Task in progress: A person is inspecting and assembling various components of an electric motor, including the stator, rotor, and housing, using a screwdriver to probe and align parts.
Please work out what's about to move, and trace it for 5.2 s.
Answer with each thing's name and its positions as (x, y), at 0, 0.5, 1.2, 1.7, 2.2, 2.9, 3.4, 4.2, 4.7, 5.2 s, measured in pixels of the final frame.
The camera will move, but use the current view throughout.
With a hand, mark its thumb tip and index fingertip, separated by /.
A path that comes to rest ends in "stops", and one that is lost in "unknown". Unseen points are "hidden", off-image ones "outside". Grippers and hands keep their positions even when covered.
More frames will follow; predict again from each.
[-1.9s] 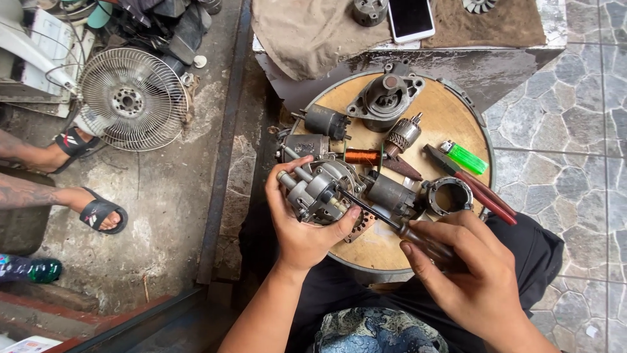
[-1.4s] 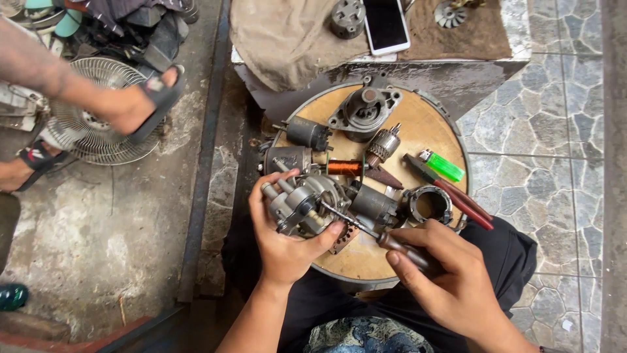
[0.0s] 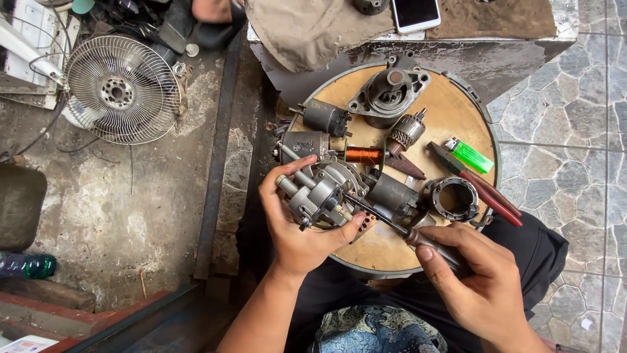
silver fan motor housing with gearbox: (320, 195) (321, 197) (318, 198) (311, 198) (307, 199) (307, 201) (311, 202) (311, 204) (309, 202) (309, 193)
brown-handled screwdriver: (411, 235) (410, 235) (406, 239) (400, 239) (397, 234) (398, 240) (398, 240) (398, 242) (396, 238) (386, 252)
left hand: (361, 218)/(295, 166) (361, 217)/(294, 169) (357, 220)/(291, 173) (350, 220)/(283, 173) (345, 216)/(277, 185) (344, 216)/(285, 186) (349, 217)/(292, 187) (347, 221)/(291, 190) (344, 216)/(286, 189) (349, 211)/(287, 178)
right hand: (421, 249)/(418, 237) (418, 249)/(415, 238) (405, 253)/(413, 241) (396, 255)/(415, 234) (396, 250)/(415, 233) (408, 250)/(406, 244) (411, 247)/(401, 248) (411, 250)/(406, 244) (398, 255)/(410, 238) (397, 272)/(394, 247)

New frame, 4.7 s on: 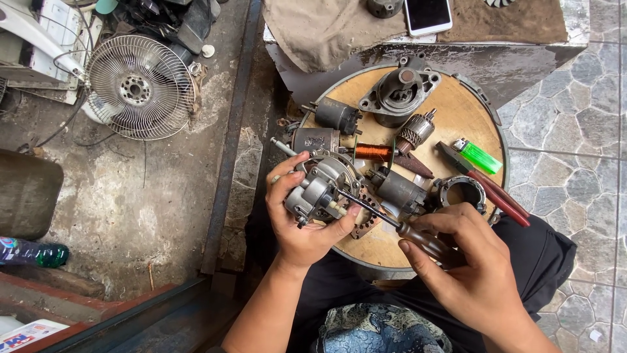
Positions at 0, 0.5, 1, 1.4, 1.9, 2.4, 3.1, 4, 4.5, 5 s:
silver fan motor housing with gearbox: (319, 190) (320, 182) (327, 181) stops
brown-handled screwdriver: (403, 228) (393, 241) (401, 238) (402, 239) (400, 240) (400, 239) (401, 234) (400, 231) (402, 236) (401, 227)
left hand: (353, 205)/(299, 175) (358, 201)/(299, 167) (362, 194)/(317, 157) (363, 192)/(318, 158) (363, 191)/(320, 159) (357, 189)/(323, 162) (359, 188)/(322, 161) (359, 188)/(323, 160) (357, 188)/(319, 160) (358, 188)/(318, 158)
right hand: (404, 245)/(416, 229) (402, 261)/(400, 238) (410, 254)/(407, 234) (416, 252)/(405, 243) (416, 249)/(402, 248) (415, 247)/(398, 249) (407, 251)/(401, 230) (406, 247)/(416, 228) (411, 258)/(413, 240) (417, 235)/(411, 224)

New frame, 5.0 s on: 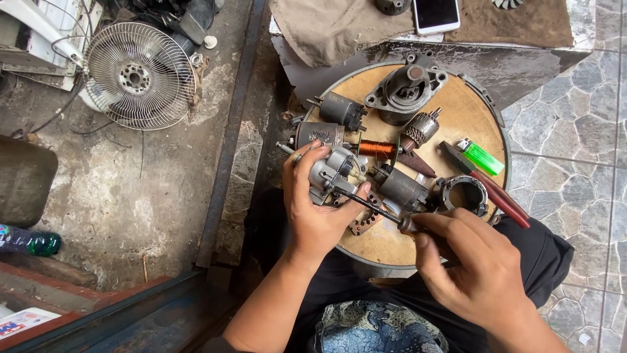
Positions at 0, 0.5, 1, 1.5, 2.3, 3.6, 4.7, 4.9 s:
silver fan motor housing with gearbox: (331, 175) (322, 170) (316, 170) (321, 171) (295, 173) (352, 201) stops
brown-handled screwdriver: (407, 225) (395, 223) (391, 220) (390, 227) (418, 189) (415, 200) (400, 190) (402, 189)
left hand: (364, 184)/(325, 152) (355, 180)/(313, 147) (353, 179)/(307, 147) (353, 181)/(305, 147) (318, 197)/(251, 133) (384, 233)/(321, 193) (383, 223)/(313, 191) (384, 221)/(316, 191)
right hand: (423, 233)/(416, 221) (398, 249)/(408, 220) (406, 240)/(417, 218) (397, 247)/(407, 227) (429, 217)/(426, 193) (385, 210)/(380, 217) (375, 204)/(377, 215) (376, 203)/(387, 218)

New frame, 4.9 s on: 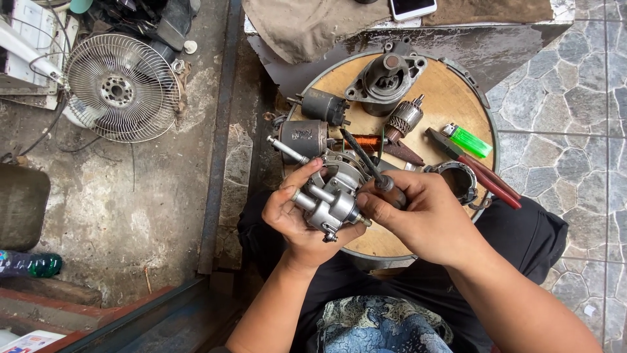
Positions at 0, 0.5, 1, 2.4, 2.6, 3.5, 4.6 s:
brown-handled screwdriver: (382, 182) (380, 179) (377, 174) (374, 161) (372, 165) (373, 162) (368, 161)
left hand: (368, 216)/(293, 193) (368, 216)/(292, 193) (366, 215)/(288, 191) (347, 220)/(294, 163) (338, 215)/(293, 164) (345, 213)/(298, 174) (341, 213)/(293, 175)
right hand: (358, 199)/(370, 213) (357, 198)/(361, 207) (352, 197)/(358, 202) (354, 185)/(387, 199) (351, 190)/(375, 204) (354, 185)/(383, 199) (350, 186)/(353, 192)

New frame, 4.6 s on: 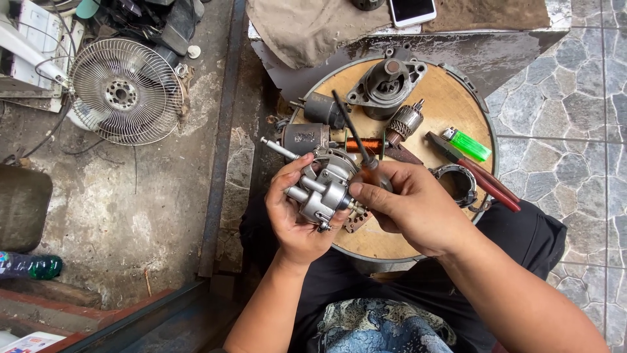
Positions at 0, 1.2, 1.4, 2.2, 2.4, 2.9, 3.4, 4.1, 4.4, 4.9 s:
silver fan motor housing with gearbox: (325, 189) (327, 187) (330, 185) (340, 157) (333, 159) (281, 162) (279, 164) (279, 165) (264, 161) (233, 159)
brown-handled screwdriver: (368, 163) (371, 161) (379, 157) (383, 116) (379, 121) (402, 169) (373, 182) (423, 158) (430, 142) (422, 142)
dark cylindrical solenoid: hidden hidden hidden (386, 183) (386, 183) (386, 183) (382, 176) (390, 164) (399, 155) (403, 162)
left hand: (342, 213)/(296, 176) (346, 210)/(294, 169) (350, 210)/(301, 171) (362, 175)/(308, 134) (354, 175)/(302, 138) (283, 166)/(243, 147) (276, 170)/(240, 152) (264, 171)/(232, 152) (237, 173)/(215, 149) (202, 180)/(185, 145)
right hand: (351, 188)/(354, 193) (359, 184)/(369, 194) (358, 186)/(382, 194) (366, 150)/(394, 164) (361, 152)/(377, 165) (386, 181)/(404, 168) (380, 202)/(388, 178) (398, 191)/(406, 171) (403, 177)/(418, 159) (405, 178)/(422, 169)

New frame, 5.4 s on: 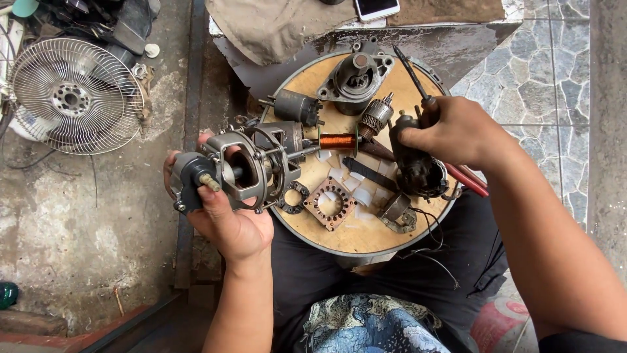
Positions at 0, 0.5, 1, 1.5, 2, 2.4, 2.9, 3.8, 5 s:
silver fan motor housing with gearbox: (235, 172) (243, 174) (243, 177) (250, 180) (291, 186) (318, 193) (322, 195) (269, 179) (251, 189)
brown-handled screwdriver: (426, 101) (415, 92) (414, 95) (413, 107) (417, 141) (380, 176) (379, 174) (363, 161) (377, 159)
dark cylindrical solenoid: (409, 145) (398, 135) (394, 135) (392, 138) (398, 130) stops
left hand: (208, 189)/(177, 158) (218, 192)/(187, 161) (219, 195)/(188, 163) (229, 196)/(198, 165) (301, 207)/(252, 170) (339, 219)/(286, 184) (345, 223)/(288, 189) (266, 193)/(223, 168) (218, 204)/(198, 169)
right hand: (402, 136)/(420, 132) (383, 120)/(415, 102) (389, 120)/(401, 124) (380, 127)/(414, 130) (387, 154)/(399, 170) (352, 189)/(353, 203) (349, 197)/(349, 204) (377, 175)/(378, 162) (380, 176)/(381, 163)

